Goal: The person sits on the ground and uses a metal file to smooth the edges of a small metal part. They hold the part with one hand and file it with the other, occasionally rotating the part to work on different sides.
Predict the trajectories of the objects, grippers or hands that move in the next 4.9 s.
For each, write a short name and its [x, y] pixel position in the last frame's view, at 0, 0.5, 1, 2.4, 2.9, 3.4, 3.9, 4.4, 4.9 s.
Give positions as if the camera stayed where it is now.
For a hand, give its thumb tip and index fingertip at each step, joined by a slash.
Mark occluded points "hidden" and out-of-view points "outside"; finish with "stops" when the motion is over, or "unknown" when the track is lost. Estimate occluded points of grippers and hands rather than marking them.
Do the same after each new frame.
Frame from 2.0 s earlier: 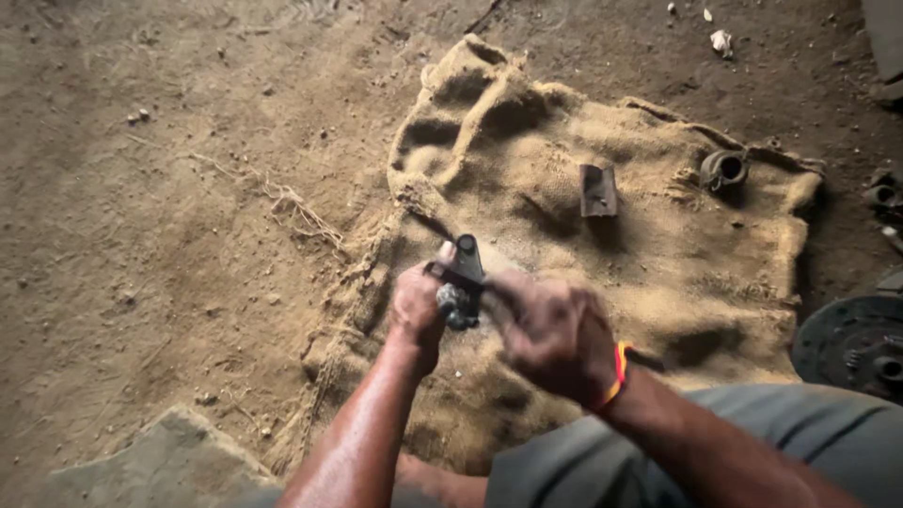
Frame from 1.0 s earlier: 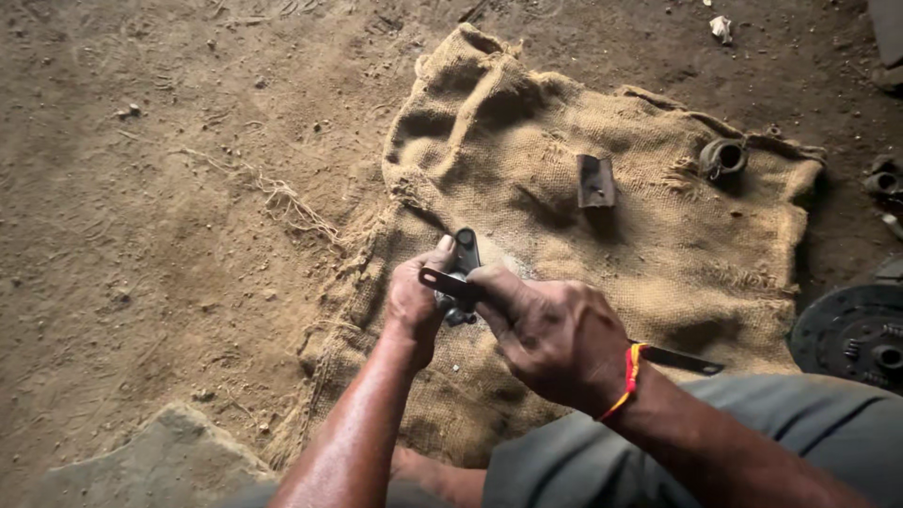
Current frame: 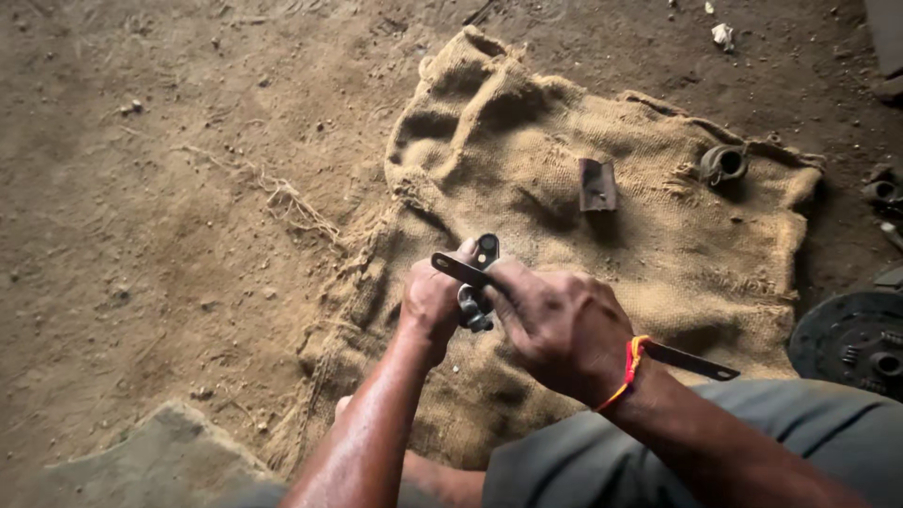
small metal shaft with triangular lever plate: [476, 295] [469, 281] [475, 292] [460, 286] [454, 281] [459, 285] [450, 285] [449, 291] [453, 285]
long flat dark metal file blade: [583, 319] [595, 322] [579, 319] [559, 329] [560, 318] [550, 320] [522, 302] [512, 313] [514, 306]
left hand: [468, 241]/[481, 267] [456, 229]/[474, 259] [466, 240]/[482, 266] [440, 237]/[465, 259] [436, 236]/[459, 249] [439, 246]/[462, 263] [421, 252]/[457, 252] [429, 254]/[459, 253] [466, 281]/[463, 260]
right hand: [497, 298]/[496, 279] [512, 297]/[508, 286] [494, 298]/[496, 280] [488, 296]/[476, 279] [495, 290]/[492, 288] [492, 284]/[490, 283] [484, 293]/[465, 253] [486, 304]/[456, 261] [487, 299]/[467, 256]

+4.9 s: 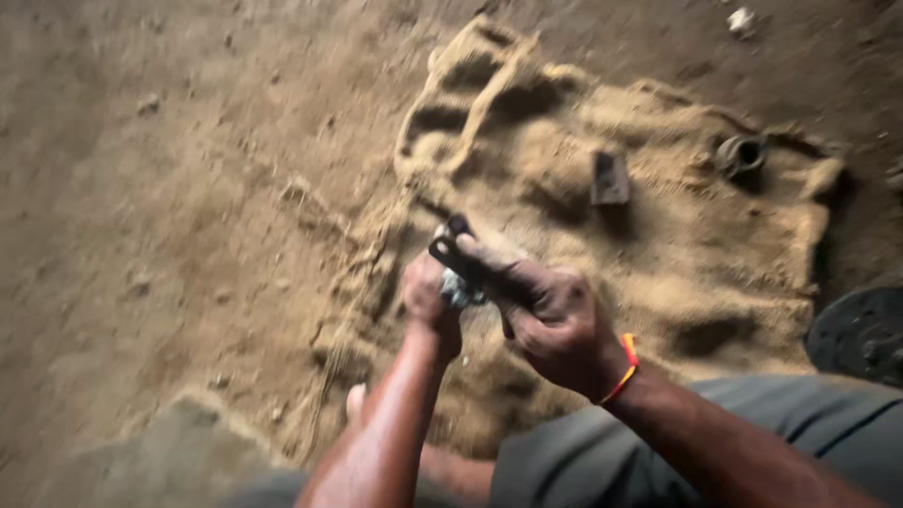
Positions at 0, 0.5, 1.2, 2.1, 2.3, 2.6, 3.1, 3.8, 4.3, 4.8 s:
small metal shaft with triangular lever plate: [457, 279] [443, 274] [452, 289] [466, 286] [480, 286] [471, 283] [465, 279] [456, 269] [454, 279] [464, 279]
long flat dark metal file blade: [516, 299] [510, 296] [524, 310] [556, 302] [583, 293] [568, 293] [561, 293] [539, 286] [515, 293] [524, 294]
left hand: [470, 275]/[466, 254] [422, 239]/[451, 245] [466, 269]/[447, 243] [446, 242]/[471, 243] [471, 247]/[489, 261] [458, 249]/[473, 258] [451, 235]/[473, 248] [435, 230]/[465, 247] [447, 240]/[465, 242] [444, 229]/[470, 231]
right hand: [489, 293]/[469, 251] [480, 297]/[458, 260] [488, 299]/[462, 259] [514, 313]/[467, 259] [513, 272]/[479, 230] [519, 287]/[469, 237] [501, 279]/[466, 230] [495, 280]/[475, 245] [485, 282]/[459, 241] [489, 277]/[461, 233]

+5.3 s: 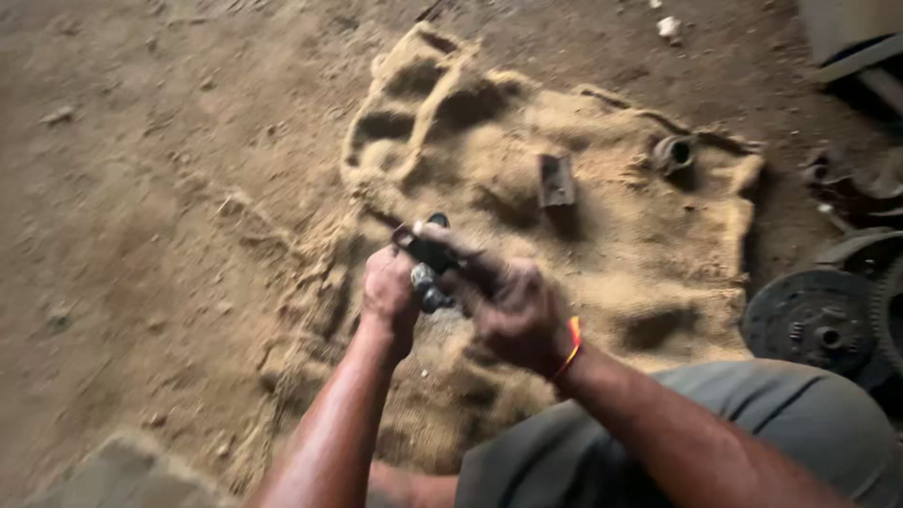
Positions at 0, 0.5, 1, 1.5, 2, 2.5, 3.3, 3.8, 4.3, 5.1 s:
small metal shaft with triangular lever plate: [426, 277] [435, 247] [452, 237] [439, 249] [458, 250] [462, 262] [463, 253] [441, 240] [459, 242] [446, 245]
long flat dark metal file blade: [480, 278] [489, 258] [496, 259] [552, 241] [572, 247] [560, 241] [532, 246] [544, 248] [553, 234] [514, 246]
left hand: [416, 242]/[438, 252] [415, 212]/[429, 214] [478, 268]/[456, 226] [464, 267]/[434, 202] [484, 263]/[457, 207] [481, 268]/[465, 230] [482, 273]/[460, 203] [463, 235]/[445, 208] [477, 246]/[466, 223] [473, 246]/[462, 215]
right hand: [448, 282]/[435, 234] [446, 269]/[445, 248] [454, 252]/[455, 242] [509, 231]/[473, 188] [492, 241]/[491, 240] [483, 227]/[492, 240] [482, 248]/[468, 223] [490, 240]/[456, 209] [498, 221]/[471, 201] [484, 238]/[456, 190]

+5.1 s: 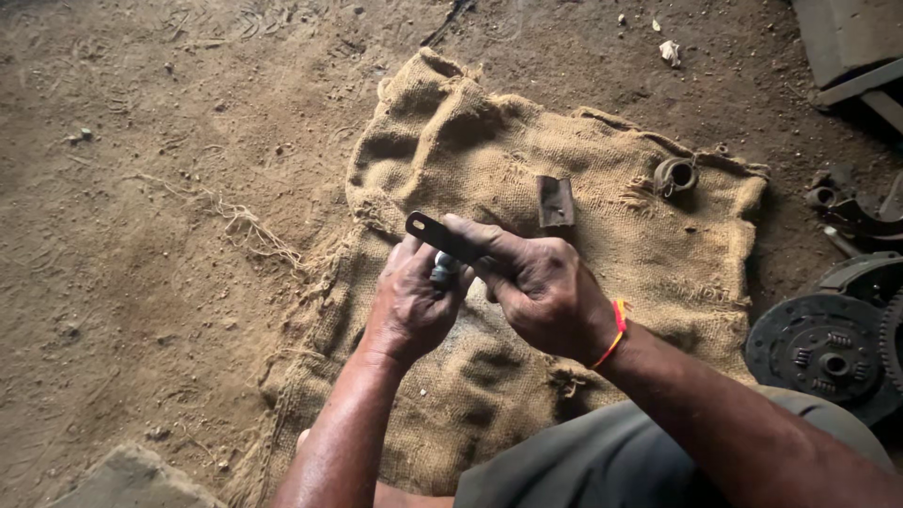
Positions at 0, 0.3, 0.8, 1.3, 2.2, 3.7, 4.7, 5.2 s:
long flat dark metal file blade: [508, 272] [549, 283] [536, 279] [558, 286] [545, 265] [550, 279] [563, 258] [558, 265]
right hand: [479, 264]/[452, 218] [484, 265]/[445, 221] [471, 261]/[441, 220] [497, 266]/[456, 227] [483, 251]/[456, 209] [488, 264]/[456, 222] [493, 241]/[472, 203] [501, 241]/[465, 213]

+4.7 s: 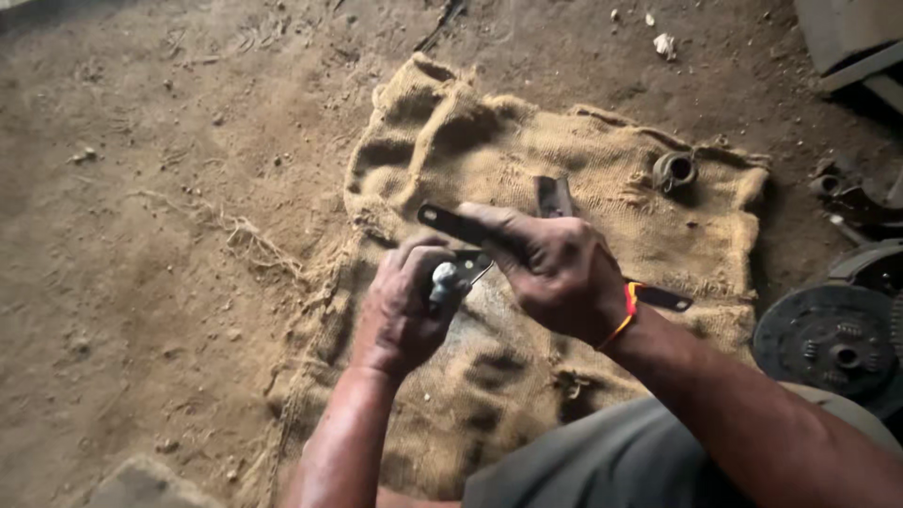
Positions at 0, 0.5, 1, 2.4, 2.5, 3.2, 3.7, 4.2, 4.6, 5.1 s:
small metal shaft with triangular lever plate: [449, 275] [437, 268] [448, 281] [414, 271] [420, 279] [438, 292] [444, 292] [446, 292] [448, 293] [451, 286]
long flat dark metal file blade: [555, 258] [551, 265] [562, 274] [518, 277] [506, 277] [486, 280] [484, 280] [483, 280] [487, 280] [487, 288]
left hand: [466, 284]/[453, 254] [464, 274]/[444, 249] [467, 282]/[464, 249] [435, 273]/[422, 252] [442, 279]/[431, 262] [466, 289]/[458, 273] [464, 287]/[462, 269] [467, 285]/[465, 267] stops
right hand: [484, 243]/[461, 207] [493, 243]/[456, 216] [492, 270]/[448, 233] [491, 258]/[469, 231] [476, 260]/[455, 232] [459, 275]/[427, 237] [457, 273]/[426, 239] [460, 267]/[429, 231] [461, 269]/[432, 235] [476, 266]/[457, 224]

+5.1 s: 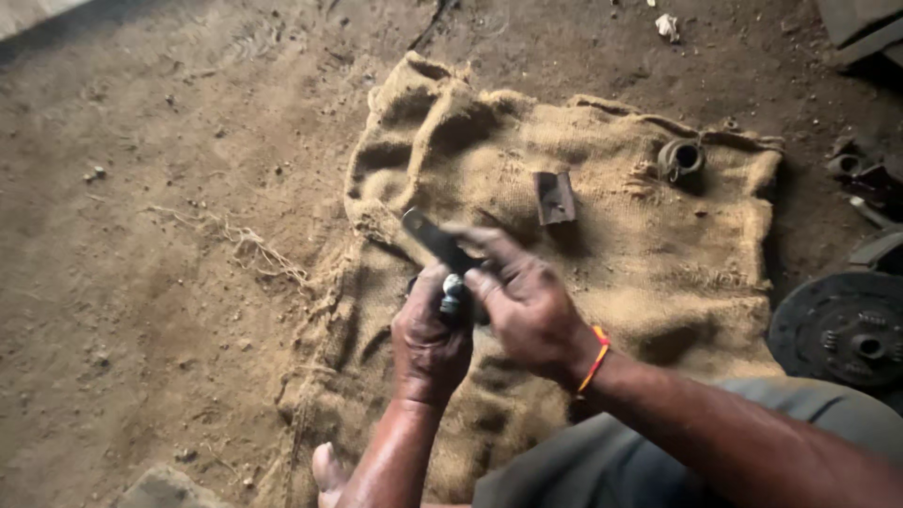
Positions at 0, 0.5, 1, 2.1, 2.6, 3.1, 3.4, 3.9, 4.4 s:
long flat dark metal file blade: [490, 292] [517, 275] [523, 272] [529, 265] [526, 260] [517, 266] [519, 265] [519, 258] [499, 265]
left hand: [470, 285]/[466, 267] [466, 285]/[466, 273] [464, 282]/[461, 248] [468, 278]/[459, 254] [469, 293]/[453, 258] [460, 286]/[441, 257] [458, 282]/[440, 258] [466, 319]/[439, 279] [457, 295]/[443, 266]
right hand: [477, 270]/[456, 228] [454, 302]/[454, 245] [458, 293]/[467, 259] [453, 282]/[484, 255] [449, 283]/[485, 257] [455, 281]/[471, 265] [450, 281]/[473, 261] [457, 288]/[463, 264] [444, 301]/[481, 264]

